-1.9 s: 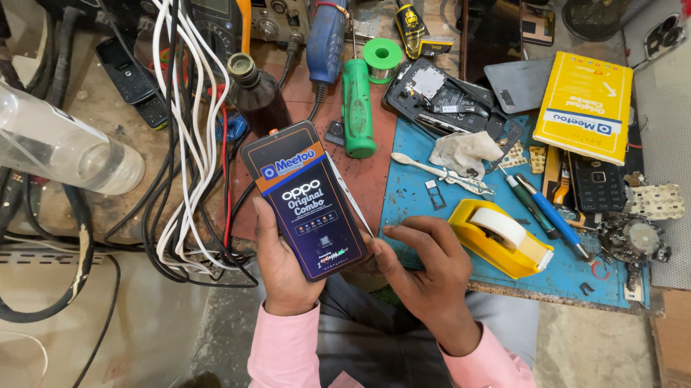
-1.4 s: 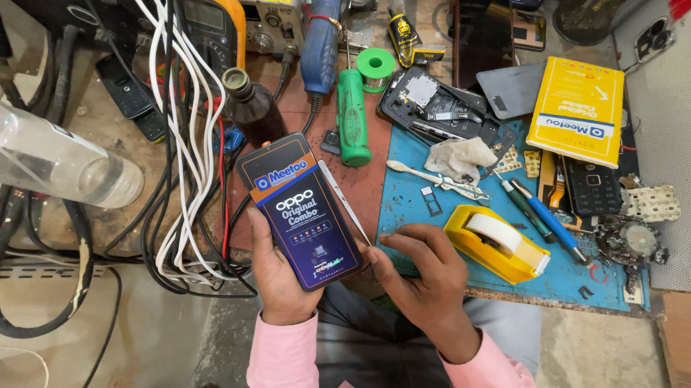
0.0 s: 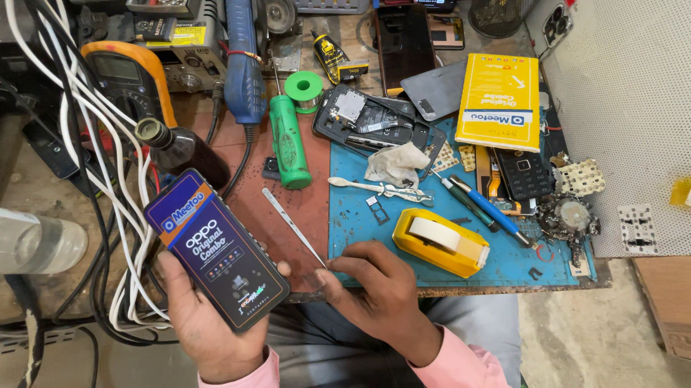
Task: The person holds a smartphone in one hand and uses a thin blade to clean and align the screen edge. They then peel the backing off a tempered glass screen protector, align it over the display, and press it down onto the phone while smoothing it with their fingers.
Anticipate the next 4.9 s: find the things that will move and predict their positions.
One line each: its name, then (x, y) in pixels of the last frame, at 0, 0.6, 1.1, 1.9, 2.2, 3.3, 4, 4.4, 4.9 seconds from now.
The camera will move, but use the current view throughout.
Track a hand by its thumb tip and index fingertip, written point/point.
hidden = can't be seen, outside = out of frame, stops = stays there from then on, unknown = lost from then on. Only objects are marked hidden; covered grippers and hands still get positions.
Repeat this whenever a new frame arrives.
smartphone with blue printed screen film: (217, 250) (228, 247) (234, 246) (228, 262) (229, 264) (231, 258) (238, 254) (241, 253) (243, 253)
thin metal blade tool: (294, 226) (294, 226) (294, 226) (294, 215) (296, 216) (315, 190) (372, 333) stops
left hand: (159, 264)/(203, 223) (171, 252)/(202, 221) (178, 256)/(212, 223) (168, 276)/(197, 240) (169, 278)/(201, 241) (172, 274)/(198, 235) (179, 272)/(212, 230) (182, 275)/(216, 232) (183, 274)/(219, 232)
right hand: (320, 276)/(333, 263) (324, 272)/(335, 261) (329, 266)/(340, 258) (324, 247)/(330, 241) (332, 247)/(329, 234) (336, 246)/(344, 242) (315, 330)/(312, 315) (308, 330)/(312, 320) (308, 327)/(311, 317)

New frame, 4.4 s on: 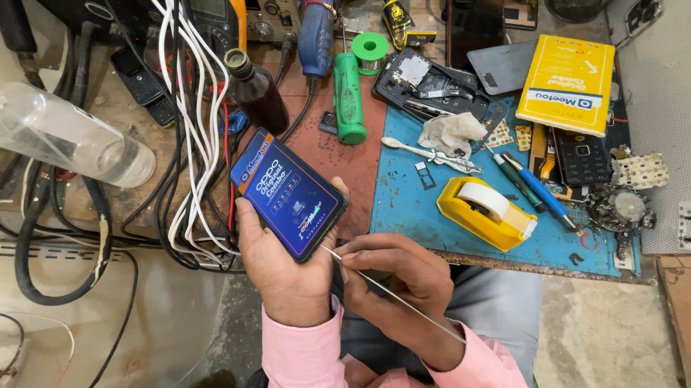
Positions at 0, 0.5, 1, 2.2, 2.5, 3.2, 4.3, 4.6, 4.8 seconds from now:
thin metal blade tool: (393, 295) (396, 294) (418, 255) (413, 270) (417, 265) (417, 260) (410, 285) (421, 279) (425, 277)
right hand: (344, 268)/(352, 257) (345, 266)/(352, 255) (359, 258)/(363, 240) (357, 263)/(363, 247) (357, 261)/(365, 245) (356, 258)/(364, 246) (347, 266)/(357, 256) (361, 260)/(370, 247) (368, 254)/(377, 241)

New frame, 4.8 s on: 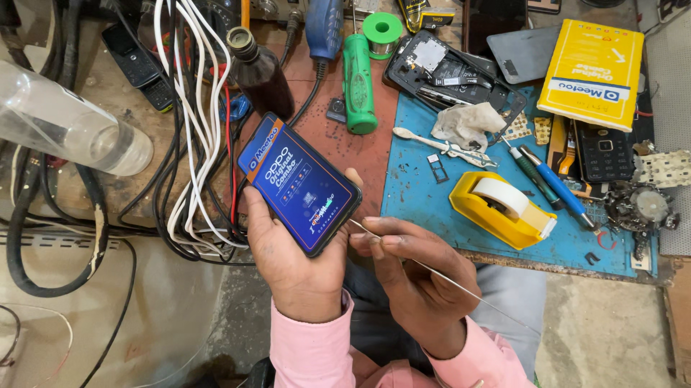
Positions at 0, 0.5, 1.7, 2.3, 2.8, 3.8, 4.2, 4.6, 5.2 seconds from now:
smartphone with blue printed screen film: (298, 184) (296, 186) (282, 194) (278, 194) (279, 193) (287, 194) (331, 189) (328, 195) (292, 204)
thin metal blade tool: (442, 276) (398, 300) (413, 292) (418, 292) (412, 290) (412, 305) (426, 287) (439, 293) (423, 304)
left hand: (243, 189)/(276, 156) (241, 192)/(273, 157) (228, 208)/(256, 169) (220, 206)/(247, 167) (222, 202)/(247, 166) (241, 199)/(265, 164) (279, 194)/(321, 164) (277, 201)/(317, 170) (247, 207)/(272, 180)
right hand: (379, 249)/(391, 237) (356, 265)/(368, 254) (356, 264)/(368, 250) (359, 275)/(356, 262) (366, 268)/(369, 246) (365, 282)/(373, 261) (384, 269)/(395, 257) (393, 269)/(405, 263) (378, 282)/(390, 276)

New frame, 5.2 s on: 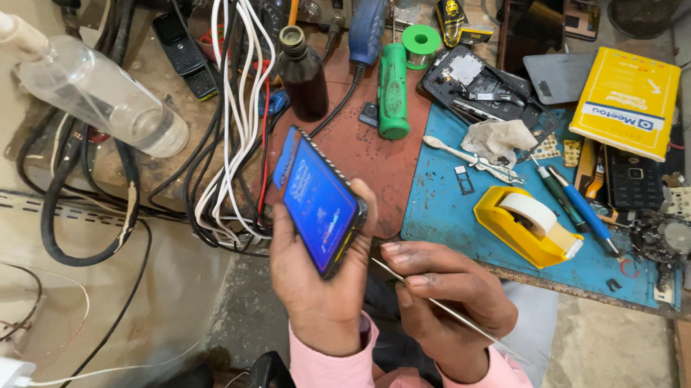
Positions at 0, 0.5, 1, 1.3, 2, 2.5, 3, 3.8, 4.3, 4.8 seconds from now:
smartphone with blue printed screen film: (320, 200) (331, 193) (333, 191) (328, 195) (329, 197) (335, 194) (335, 196) (333, 192) (333, 193) (320, 193)
thin metal blade tool: (447, 309) (438, 310) (441, 302) (441, 321) (439, 330) (489, 278) (450, 323) (484, 287) (454, 327) (452, 300)
left hand: (275, 199)/(304, 175) (289, 194)/(326, 173) (290, 192)/(327, 169) (277, 201)/(323, 172) (276, 201)/(325, 174) (285, 197)/(329, 176) (285, 196)/(329, 174) (282, 198)/(324, 176) (282, 195)/(321, 173) (264, 197)/(307, 169)
right hand: (402, 284)/(416, 278) (383, 275)/(399, 272) (384, 271)/(400, 262) (378, 281)/(397, 270) (378, 287)/(398, 276) (403, 281)/(411, 265) (384, 290)/(402, 279) (403, 281)/(413, 268) (383, 293)/(400, 280) (390, 276)/(400, 263)

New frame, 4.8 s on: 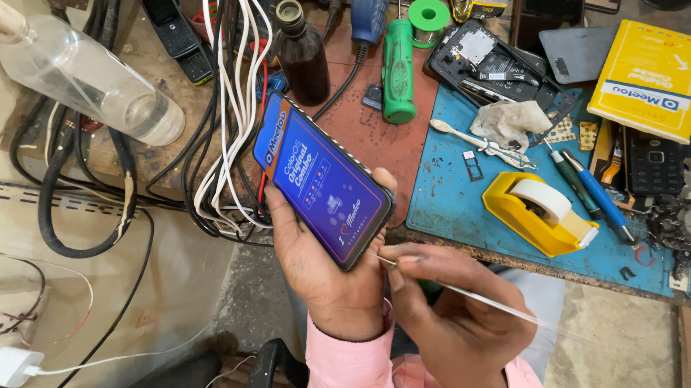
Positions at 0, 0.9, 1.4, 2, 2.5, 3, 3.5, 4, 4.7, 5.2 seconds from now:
smartphone with blue printed screen film: (323, 181) (323, 183) (317, 181) (306, 180) (306, 181) (302, 184) (297, 186) (298, 188) (298, 183) (293, 183)
thin metal blade tool: (462, 292) (462, 294) (451, 330) (461, 303) (451, 312) (448, 310) (443, 308) (445, 307) (439, 302) (437, 279)
left hand: (264, 186)/(308, 155) (265, 186)/(309, 158) (259, 187)/(294, 153) (251, 190)/(278, 154) (251, 187)/(278, 154) (246, 197)/(274, 157) (243, 198)/(273, 159) (244, 200)/(272, 160) (245, 197)/(270, 157) (241, 191)/(267, 153)
right hand: (397, 267)/(407, 253) (401, 278)/(412, 263) (378, 286)/(396, 268) (397, 270)/(415, 260) (386, 284)/(404, 269) (380, 283)/(398, 271) (384, 299)/(401, 267) (380, 290)/(401, 267) (376, 290)/(408, 269) (405, 267)/(428, 251)

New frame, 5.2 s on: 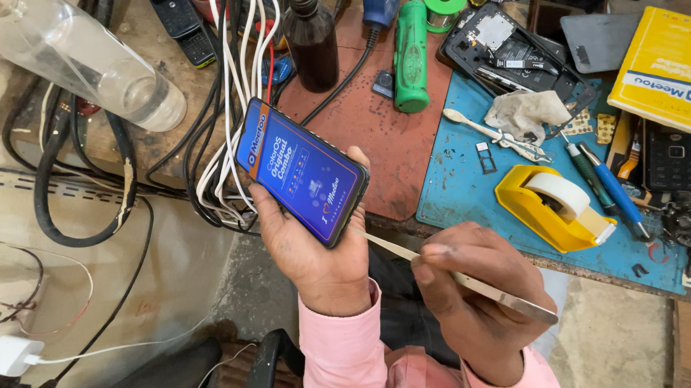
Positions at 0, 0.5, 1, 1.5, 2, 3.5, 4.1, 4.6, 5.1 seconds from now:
smartphone with blue printed screen film: (301, 172) (298, 174) (296, 176) (320, 176) (321, 176) (330, 175) (341, 175) (320, 175) (312, 174)
thin metal blade tool: (453, 275) (454, 276) (440, 285) (473, 266) (445, 261) (471, 314) (493, 261) (498, 169) (384, 153)
left hand: (247, 180)/(275, 141) (246, 187)/(272, 148) (247, 188)/(270, 149) (266, 190)/(306, 159) (266, 189)/(304, 153) (269, 178)/(312, 148) (276, 177)/(331, 148) (264, 182)/(299, 148) (264, 177)/(285, 143)
right hand: (419, 262)/(444, 246) (417, 269)/(447, 252) (413, 276)/(433, 257) (379, 250)/(394, 234) (388, 252)/(401, 242) (386, 269)/(400, 259) (404, 270)/(413, 258) (412, 224)/(415, 188) (468, 130)/(471, 107)

